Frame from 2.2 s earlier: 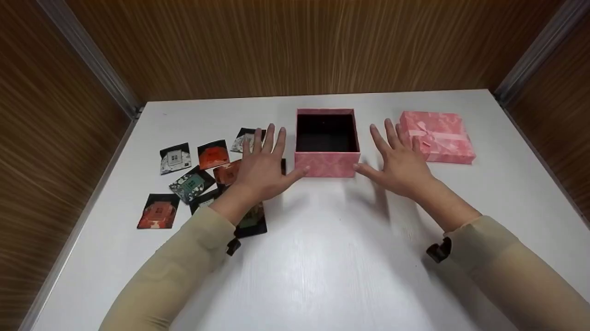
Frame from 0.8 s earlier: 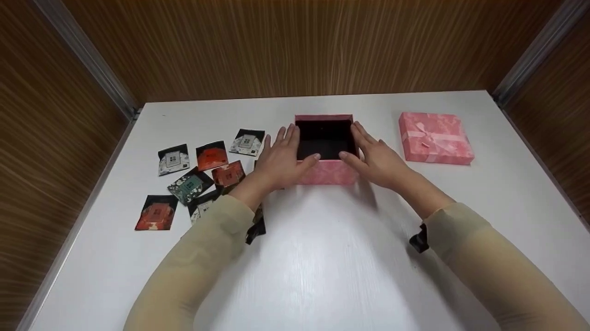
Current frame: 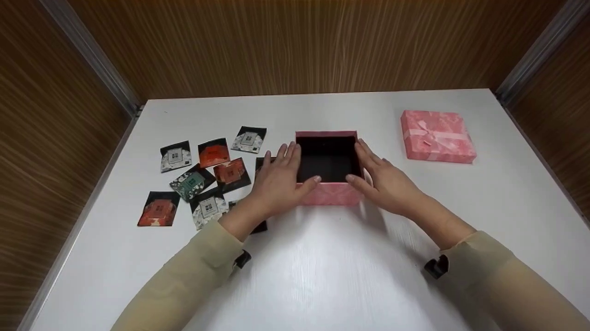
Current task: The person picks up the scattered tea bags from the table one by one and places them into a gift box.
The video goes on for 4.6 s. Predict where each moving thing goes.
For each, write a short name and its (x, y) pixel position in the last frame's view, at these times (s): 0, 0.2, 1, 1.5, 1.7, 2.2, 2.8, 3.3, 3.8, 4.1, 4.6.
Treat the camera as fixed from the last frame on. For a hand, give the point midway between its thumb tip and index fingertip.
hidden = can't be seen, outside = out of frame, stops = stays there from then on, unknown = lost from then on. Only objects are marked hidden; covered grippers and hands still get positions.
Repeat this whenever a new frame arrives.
open pink gift box: (327, 167) (328, 173) (328, 194) (329, 202) stops
left hand: (313, 158) (313, 164) (312, 188) (312, 196) (312, 197) unknown
right hand: (357, 158) (357, 165) (360, 189) (361, 198) (362, 194) (360, 188) stops

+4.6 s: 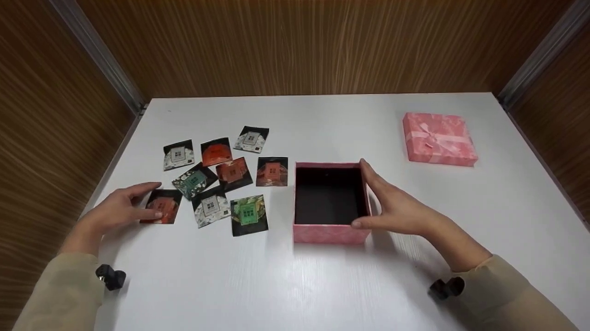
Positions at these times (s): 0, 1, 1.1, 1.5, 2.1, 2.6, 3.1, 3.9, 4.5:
red and black tea bag: (161, 207) (163, 204) (163, 203) (159, 198) (161, 170) (233, 153) (307, 163) (337, 191) (339, 195)
left hand: (169, 196) (168, 197) (168, 196) (167, 190) (170, 168) (233, 147) (307, 163) (343, 187) (344, 191)

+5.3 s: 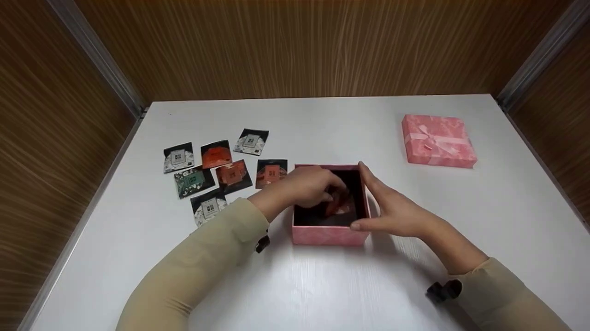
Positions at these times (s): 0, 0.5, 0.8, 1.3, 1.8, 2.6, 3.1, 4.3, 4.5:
left hand: (344, 194) (346, 193) (345, 192) (345, 194) (339, 178) (210, 142) (182, 146) (179, 151) (179, 151)

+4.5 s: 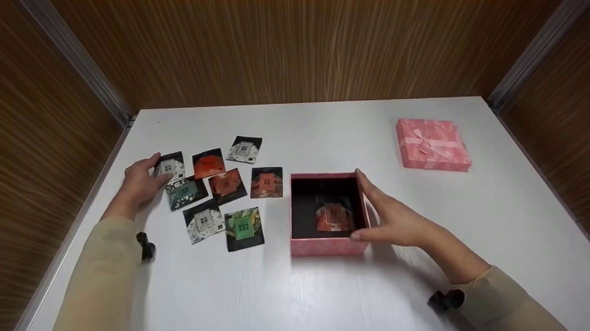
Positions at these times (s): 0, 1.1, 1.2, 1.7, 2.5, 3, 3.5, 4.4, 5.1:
white and black tea bag: (170, 167) (155, 177) (152, 177) (147, 148) (240, 140) (301, 170) (323, 193) (338, 206) (341, 209)
left hand: (170, 161) (158, 170) (156, 169) (148, 139) (238, 131) (301, 166) (324, 190) (341, 202) (341, 202)

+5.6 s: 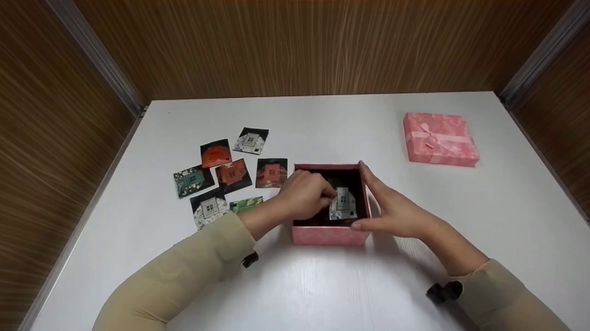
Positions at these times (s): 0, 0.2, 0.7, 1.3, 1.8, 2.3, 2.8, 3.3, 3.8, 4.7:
teal floral tea bag: (194, 181) (194, 181) (194, 181) (194, 181) (194, 181) (194, 181) (192, 181) (191, 181) (189, 180) (171, 177)
left hand: (337, 198) (338, 200) (340, 194) (295, 138) (218, 131) (193, 154) (196, 168) (198, 170) (198, 173) (173, 170)

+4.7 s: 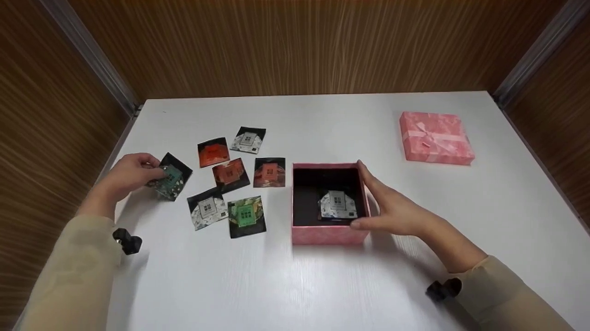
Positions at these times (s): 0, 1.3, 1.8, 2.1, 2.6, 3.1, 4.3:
teal floral tea bag: (170, 177) (255, 146) (297, 164) (311, 174) (327, 188) (334, 196) (338, 205)
left hand: (170, 170) (256, 140) (300, 158) (314, 167) (332, 180) (342, 188) (339, 199)

